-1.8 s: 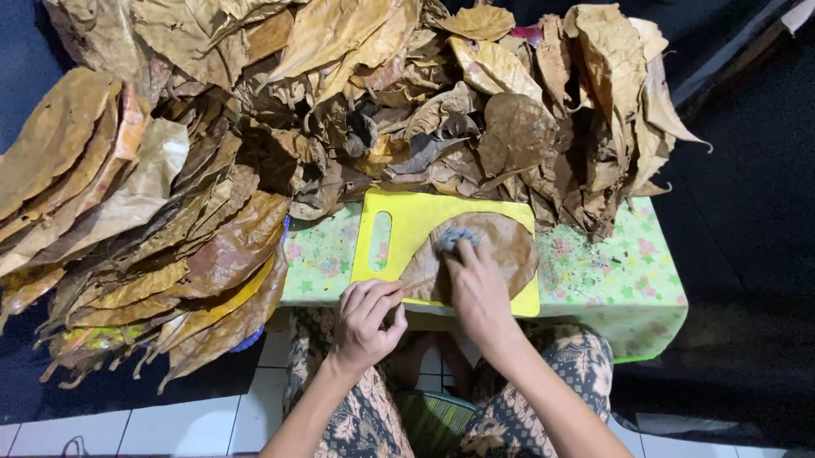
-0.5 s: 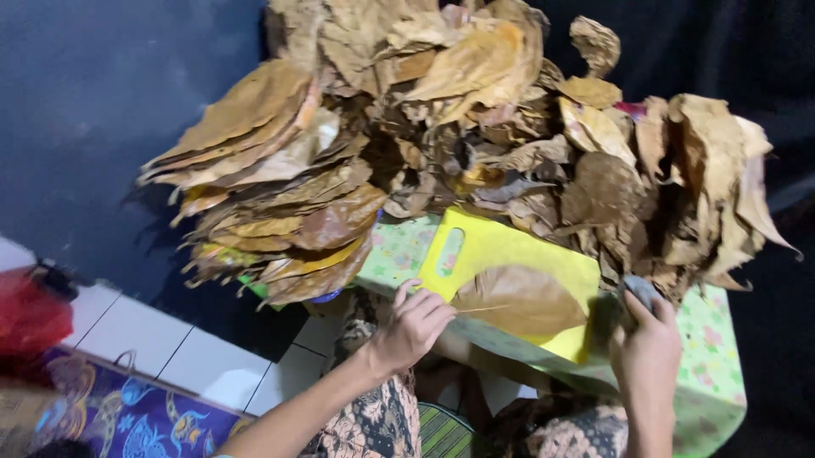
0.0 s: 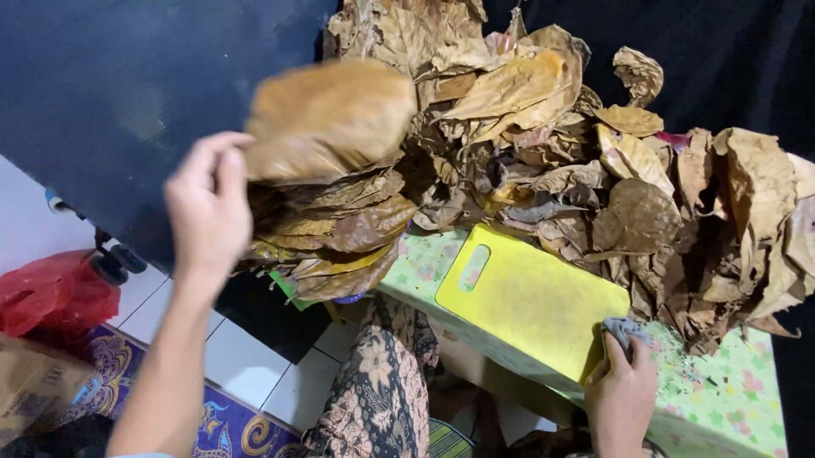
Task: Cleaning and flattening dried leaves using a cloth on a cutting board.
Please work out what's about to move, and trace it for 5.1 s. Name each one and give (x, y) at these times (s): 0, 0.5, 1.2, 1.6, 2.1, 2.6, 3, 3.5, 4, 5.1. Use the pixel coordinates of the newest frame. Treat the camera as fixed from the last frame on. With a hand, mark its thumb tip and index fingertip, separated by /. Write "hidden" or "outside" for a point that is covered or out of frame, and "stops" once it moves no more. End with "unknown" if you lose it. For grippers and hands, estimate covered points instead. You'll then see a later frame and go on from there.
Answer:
blue-gray cloth: (623, 332) (624, 332) (624, 329) (626, 330) (626, 330) (628, 329) (638, 335) (541, 315) (541, 317) (555, 301)
large smooth brown leaf: (329, 122) (303, 115) stops
small oval brown leaf: (629, 121) (629, 121) (629, 121) (634, 120) (641, 169) (569, 313) (567, 318) (577, 306) (581, 308) (575, 296)
left hand: (232, 155)/(252, 141) (261, 141)/(259, 129) (514, 168)/(529, 153) (584, 108)/(590, 107) (531, 188)/(556, 183) (507, 326)/(520, 313) (506, 322)/(517, 304) (506, 338)/(512, 323) (507, 338)/(511, 322) (505, 339)/(519, 326)
right hand: (608, 358)/(608, 334) (604, 355)/(605, 335) (604, 347)/(607, 331) (602, 344)/(610, 331) (611, 350)/(609, 334) (602, 347)/(601, 338) (616, 351)/(612, 339) (541, 353)/(533, 321) (527, 354)/(530, 324) (544, 331)/(540, 312)

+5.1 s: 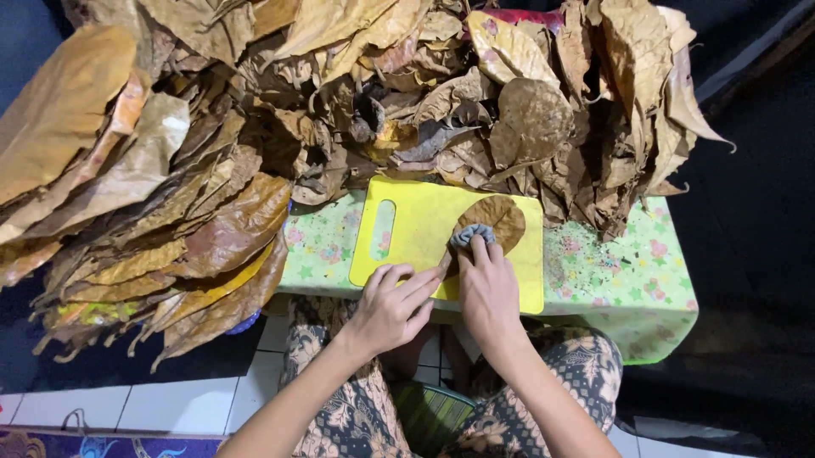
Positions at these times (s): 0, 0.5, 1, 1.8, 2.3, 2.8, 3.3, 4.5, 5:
blue-gray cloth: (471, 237) (477, 246) (480, 254) (500, 228) (484, 251) (515, 225) (490, 245) (458, 237) (450, 252)
small oval brown leaf: (488, 229) (487, 235) (486, 244) (471, 250) (483, 247) (484, 243) (483, 236) (487, 233) (487, 241)
right hand: (469, 271)/(460, 254) (476, 284)/(464, 266) (480, 289)/(463, 267) (494, 260)/(487, 243) (476, 297)/(473, 273) (518, 259)/(507, 235) (492, 285)/(480, 256) (462, 277)/(453, 255) (462, 293)/(443, 275)

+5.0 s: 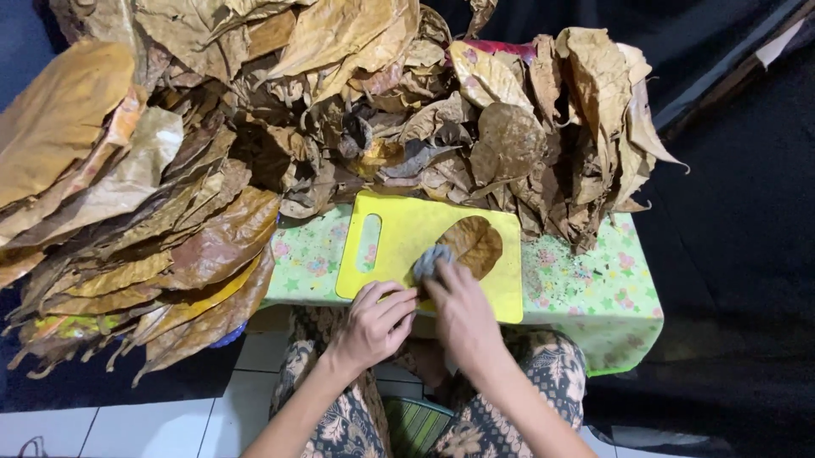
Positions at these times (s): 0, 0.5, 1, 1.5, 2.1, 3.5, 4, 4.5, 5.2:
blue-gray cloth: (432, 262) (452, 226) (430, 266) (471, 221) (455, 246) (527, 264) (469, 274) (445, 263) (438, 271)
small oval brown leaf: (466, 249) (466, 243) (463, 250) (445, 254) (459, 246) (460, 274) (459, 249) (464, 242) (465, 244)
left hand: (415, 308)/(421, 301) (415, 306)/(422, 298) (413, 309)/(418, 297) (415, 305)/(422, 298) (423, 310)/(420, 298) (413, 318)/(421, 312) (422, 307)/(425, 291) stops
right hand: (443, 301)/(425, 284) (458, 261)/(444, 246) (436, 302)/(426, 277) (474, 255)/(462, 238) (463, 282)/(447, 266) (523, 295)/(514, 271) (477, 312)/(456, 291) (444, 302)/(439, 277) (440, 310)/(432, 285)

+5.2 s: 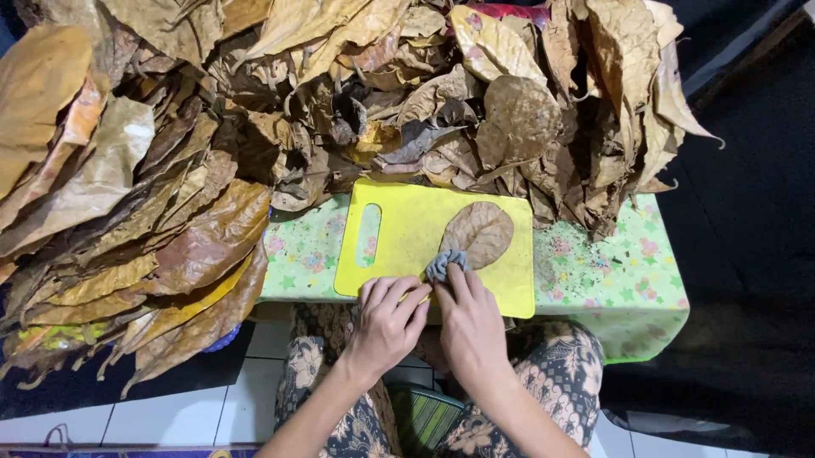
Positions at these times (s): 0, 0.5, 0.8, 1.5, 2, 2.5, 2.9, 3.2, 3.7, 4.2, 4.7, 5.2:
blue-gray cloth: (446, 265) (476, 241) (449, 266) (459, 260) (505, 221) (479, 243) (510, 216) (513, 216) (441, 260) (460, 238) (451, 253) (479, 214)
right hand: (449, 306)/(440, 279) (481, 283)/(466, 263) (452, 305)/(441, 277) (475, 304)/(459, 273) (509, 252)/(498, 232) (491, 288)/(474, 255) (510, 248)/(502, 225) (513, 261)/(499, 232) (444, 298)/(436, 275) (461, 272)/(454, 254) (457, 295)/(447, 270) (482, 248)/(473, 231)

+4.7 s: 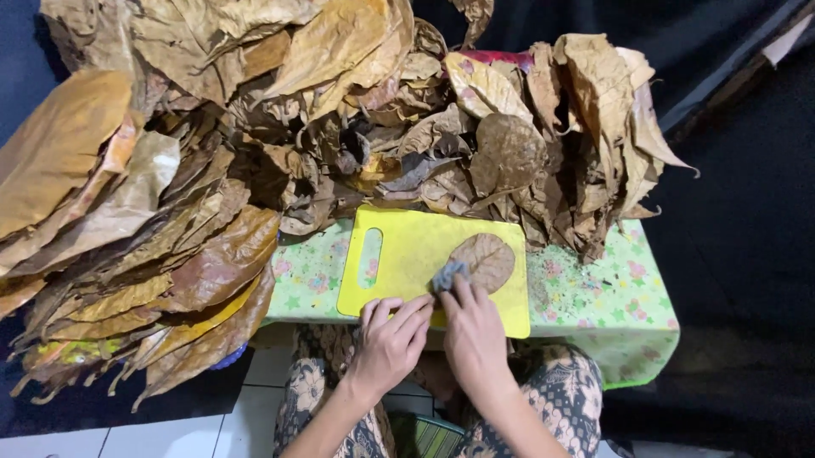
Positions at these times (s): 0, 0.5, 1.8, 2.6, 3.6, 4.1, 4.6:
blue-gray cloth: (450, 275) (476, 238) (479, 258) (526, 278) (521, 280) (521, 282) (520, 273)
small oval brown leaf: (480, 265) (474, 266) (474, 269) (465, 295) outside (10, 123) (10, 123)
left hand: (427, 322)/(434, 306) (430, 321)/(436, 309) (430, 321)/(433, 313) (396, 329)/(406, 329) outside (88, 209)/(99, 191) (449, 200)/(466, 177)
right hand: (456, 316)/(447, 292) (480, 271)/(471, 255) (494, 292)/(475, 266) (513, 304)/(514, 285) (514, 315)/(512, 289) (511, 306)/(514, 291) (520, 315)/(511, 286)

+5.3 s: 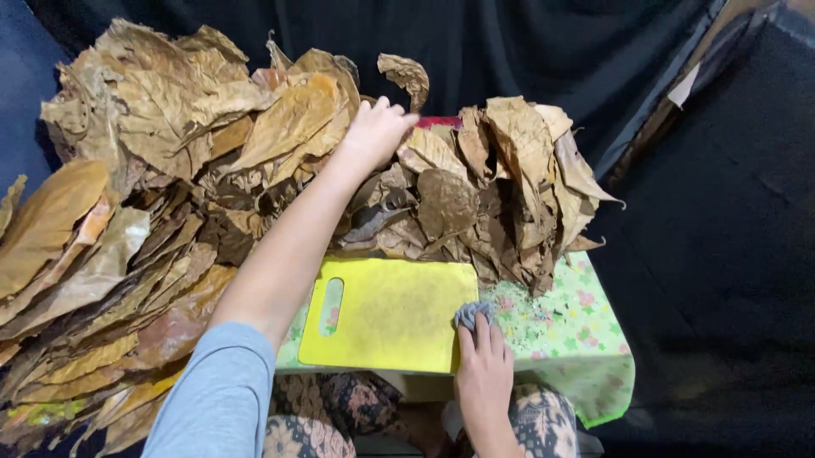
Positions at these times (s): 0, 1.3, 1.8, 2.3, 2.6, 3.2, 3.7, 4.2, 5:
blue-gray cloth: (474, 314) (472, 313) (473, 315) (476, 312) (464, 319) (451, 341) (404, 329) (416, 306) (414, 307)
yellowish leaf with red spots: (430, 151) (407, 323) (415, 314) (423, 309) (417, 298) (419, 304) (422, 295) (412, 298) (415, 296)
left hand: (389, 134)/(411, 122) (406, 283)/(410, 273) (409, 339)/(415, 319) (388, 359)/(403, 342) (389, 352)/(399, 336) (393, 357)/(398, 342) (388, 363)/(394, 351) stops
right hand: (476, 355)/(465, 326) (468, 339)/(462, 326) (469, 342)/(463, 329) (475, 336)/(466, 313) (470, 342)/(467, 321) (458, 365)/(455, 362) (414, 363)/(398, 341) (429, 332)/(416, 311) (426, 333)/(415, 319)

